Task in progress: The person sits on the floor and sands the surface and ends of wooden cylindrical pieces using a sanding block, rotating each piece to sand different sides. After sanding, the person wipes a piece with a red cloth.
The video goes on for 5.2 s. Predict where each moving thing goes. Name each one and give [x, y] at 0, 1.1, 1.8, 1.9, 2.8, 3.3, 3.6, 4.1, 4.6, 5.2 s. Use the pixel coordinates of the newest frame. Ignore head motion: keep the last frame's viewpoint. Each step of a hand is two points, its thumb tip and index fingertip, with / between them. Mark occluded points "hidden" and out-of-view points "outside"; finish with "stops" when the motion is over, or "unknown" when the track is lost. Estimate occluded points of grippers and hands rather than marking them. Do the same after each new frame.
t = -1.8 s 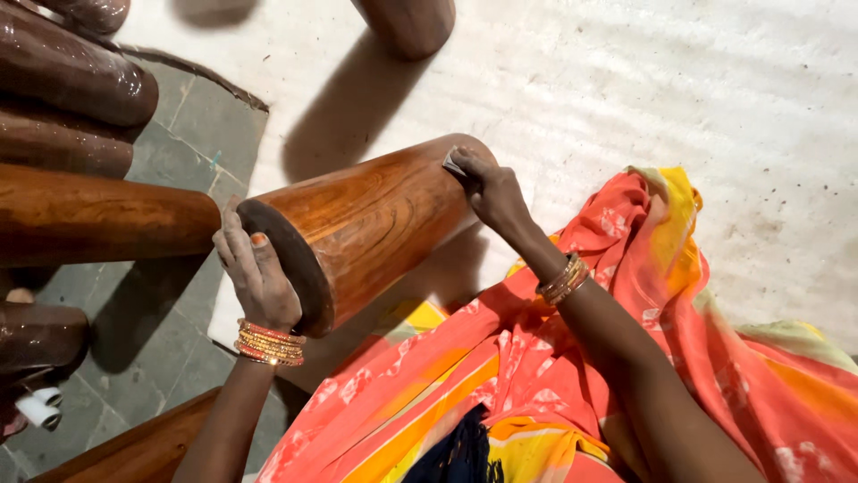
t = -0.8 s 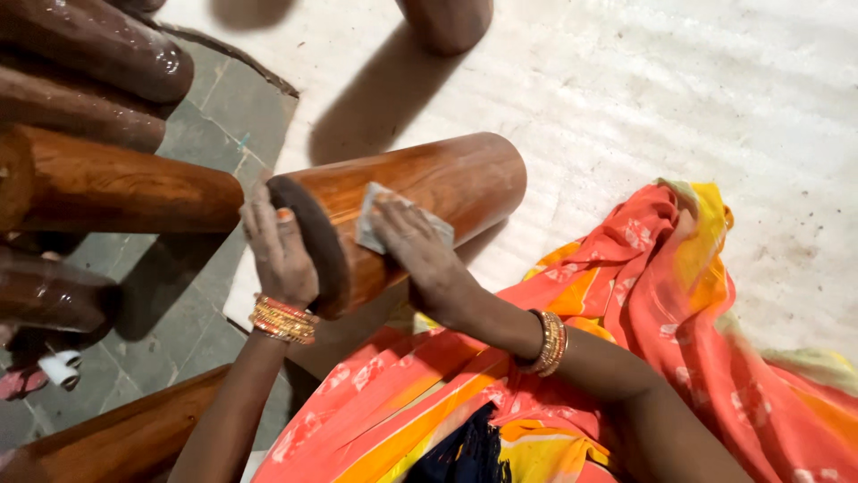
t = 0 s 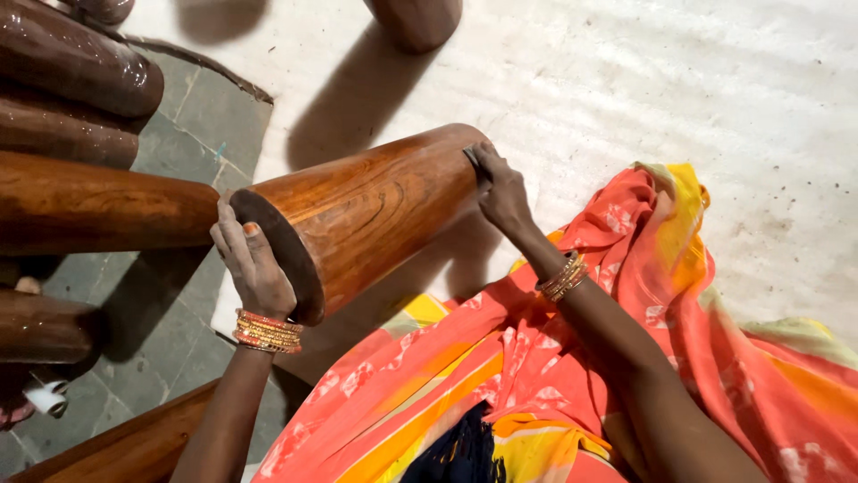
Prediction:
polished wooden cylinder: [362, 217] [362, 215] [362, 220] [360, 216] [361, 222] [386, 218] [364, 225] [393, 214] [385, 242] [399, 262]
folded gray sandpaper: [472, 157] [474, 171] [363, 174] [434, 146] [454, 129] [252, 184] [434, 141] [282, 198] [441, 167] [420, 180]
left hand: [248, 225]/[227, 193] [243, 227]/[223, 198] [252, 228]/[228, 195] [249, 226]/[226, 195] [258, 239]/[234, 204] [266, 239]/[236, 188] [233, 221]/[231, 209] [263, 216]/[241, 191] [260, 227]/[251, 190] [318, 227]/[284, 179]
right hand: [487, 167]/[472, 137] [482, 204]/[486, 151] [374, 206]/[362, 167] [434, 158]/[428, 136] [459, 130]/[450, 119] [262, 194]/[263, 175] [440, 140]/[434, 139] [307, 230]/[294, 180] [447, 163]/[447, 169] [328, 176]/[318, 191]

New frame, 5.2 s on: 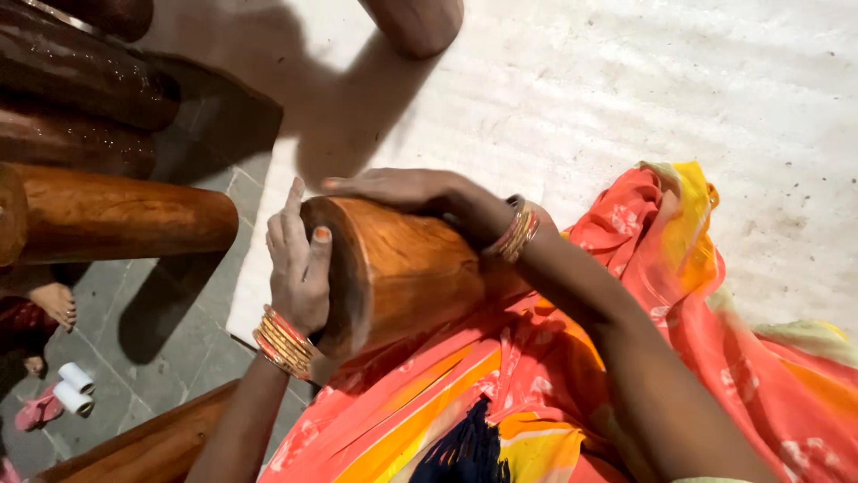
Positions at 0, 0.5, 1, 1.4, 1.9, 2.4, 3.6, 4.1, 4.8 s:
polished wooden cylinder: [402, 266] [402, 263] [396, 267] [377, 255] [373, 251] [373, 243] [426, 231] [415, 122] [360, 160]
folded gray sandpaper: [425, 184] [395, 200] [495, 181] [486, 143] [402, 222] [430, 160] [500, 144] [473, 105] [496, 137]
left hand: [322, 233]/[290, 187] [274, 220]/[283, 200] [266, 258]/[301, 248] [235, 270]/[251, 243] [254, 252]/[251, 219] [266, 219]/[261, 189] [408, 248]/[344, 153] [407, 57]/[410, 1] [238, 106]/[246, 114]
right hand: [333, 182]/[324, 197] [399, 216]/[392, 180] [505, 190]/[486, 204] [500, 163]/[481, 168] [410, 260]/[398, 198] [441, 161]/[423, 146] [508, 149]/[498, 135] [480, 117]/[482, 57] [500, 141]/[503, 122]

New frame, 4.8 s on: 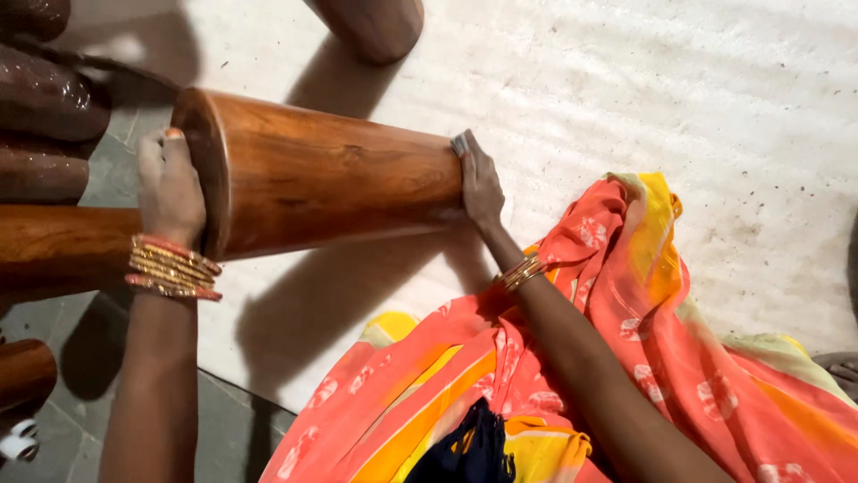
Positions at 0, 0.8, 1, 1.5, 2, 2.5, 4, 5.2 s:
polished wooden cylinder: [319, 174] [366, 290] [343, 265] [335, 238] [334, 230] [332, 235] [323, 220] [353, 209]
folded gray sandpaper: [461, 144] [480, 170] [374, 204] [459, 189] [380, 242] [393, 219] [454, 175] [242, 263]
left hand: [174, 124]/[185, 130] [296, 341]/[243, 299] [248, 277]/[227, 265] [215, 239]/[216, 241] [204, 240]/[218, 241] [206, 254]/[206, 237] [195, 265]/[202, 259] [231, 253]/[194, 236]
right hand: [466, 148]/[468, 127] [472, 173]/[482, 158] [397, 204]/[398, 166] [466, 198]/[471, 164] [407, 266]/[402, 213] [434, 250]/[416, 195] [466, 212]/[470, 157] [281, 268]/[262, 212]

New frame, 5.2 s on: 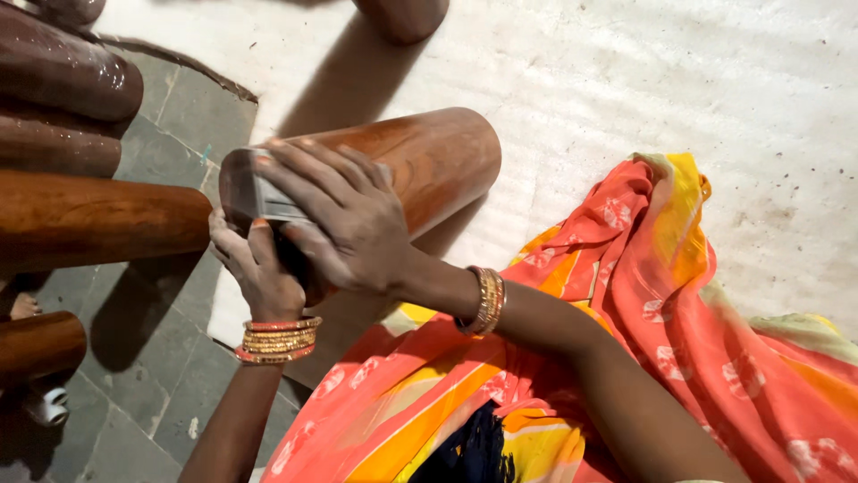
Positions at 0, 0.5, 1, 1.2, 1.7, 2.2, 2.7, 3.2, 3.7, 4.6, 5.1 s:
polished wooden cylinder: [375, 185] [354, 210] [385, 182] [376, 163] [395, 95] [426, 90] [448, 75] [483, 66] [477, 38] [472, 54] [461, 59]
folded gray sandpaper: [279, 196] [472, 140] [545, 118] [567, 130] [567, 130] [557, 140] outside outside [511, 82] [558, 46] [475, 120]
left hand: [258, 222]/[222, 205] [256, 232]/[218, 204] [316, 178]/[253, 139] [307, 155]/[248, 117] [369, 93]/[306, 31] [426, 155]/[407, 99] [491, 154]/[464, 123] [468, 117]/[433, 56] [457, 123]/[397, 35] [500, 139]/[377, 40] [423, 105]/[367, 46]
right hand: [306, 232]/[290, 175] [420, 108]/[408, 117] [522, 122]/[538, 93] [495, 126]/[481, 110] [406, 53]/[385, 18] [531, 141]/[532, 108] outside [560, 21]/outside [612, 86]/[521, 50] [617, 75]/[519, 24] [502, 136]/[424, 110]

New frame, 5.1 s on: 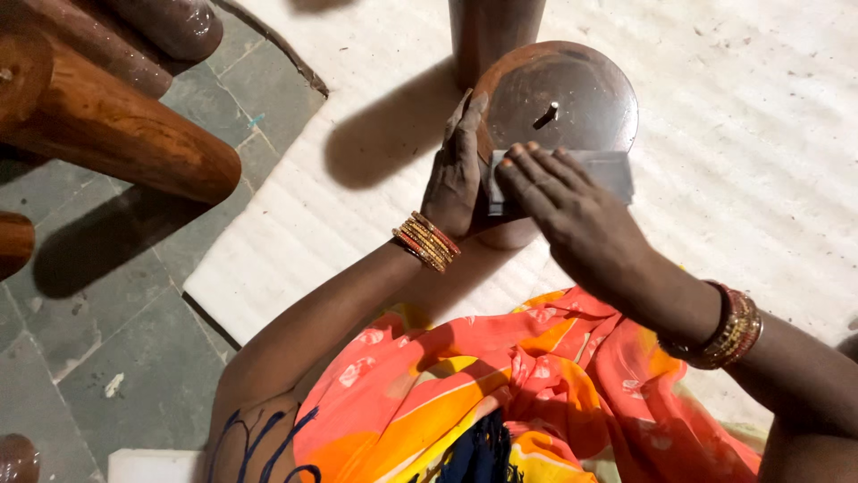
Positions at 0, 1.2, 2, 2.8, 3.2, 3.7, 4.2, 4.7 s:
folded gray sandpaper: [560, 182] [563, 76] [625, 163] [496, 96] [493, 113] [484, 130] [477, 119] [502, 109]
left hand: [498, 157]/[478, 96] [556, 198]/[565, 184] [552, 197]/[545, 175] [572, 201]/[560, 183] [571, 203]/[555, 181] [578, 210]/[568, 186] [566, 203]/[556, 195] [566, 205]/[564, 194]
right hand: [564, 204]/[512, 161] [590, 57]/[542, 66] [635, 174]/[562, 155] [497, 117]/[465, 105] [489, 111]/[458, 81] [509, 108]/[526, 62] [494, 77]/[485, 42] [532, 108]/[509, 67]

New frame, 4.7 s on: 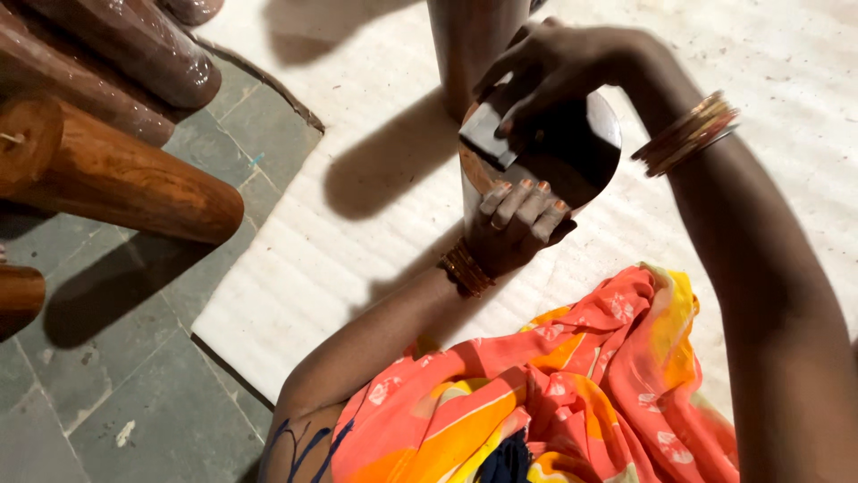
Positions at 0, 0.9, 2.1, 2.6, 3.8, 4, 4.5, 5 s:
polished wooden cylinder: [534, 161] [526, 152] [497, 177] [495, 171] [444, 188] [426, 204] [420, 229] [414, 233]
folded gray sandpaper: [492, 131] [493, 102] [694, 342] [705, 339] stops
red cloth: hidden hidden hidden hidden [579, 230] [435, 155] [498, 193] [363, 212]
left hand: [560, 215]/[557, 205] [557, 210]/[548, 194] [509, 111]/[502, 58] [513, 114]/[489, 63] [402, 139]/[358, 108] [372, 163]/[335, 149] [350, 204]/[321, 170] [302, 197]/[293, 184]
right hand: [519, 128]/[494, 93] [512, 100]/[509, 72] [693, 334]/[703, 323] outside [581, 243]/[553, 215] [414, 204]/[418, 158] [492, 171]/[480, 182] [365, 246]/[375, 198]

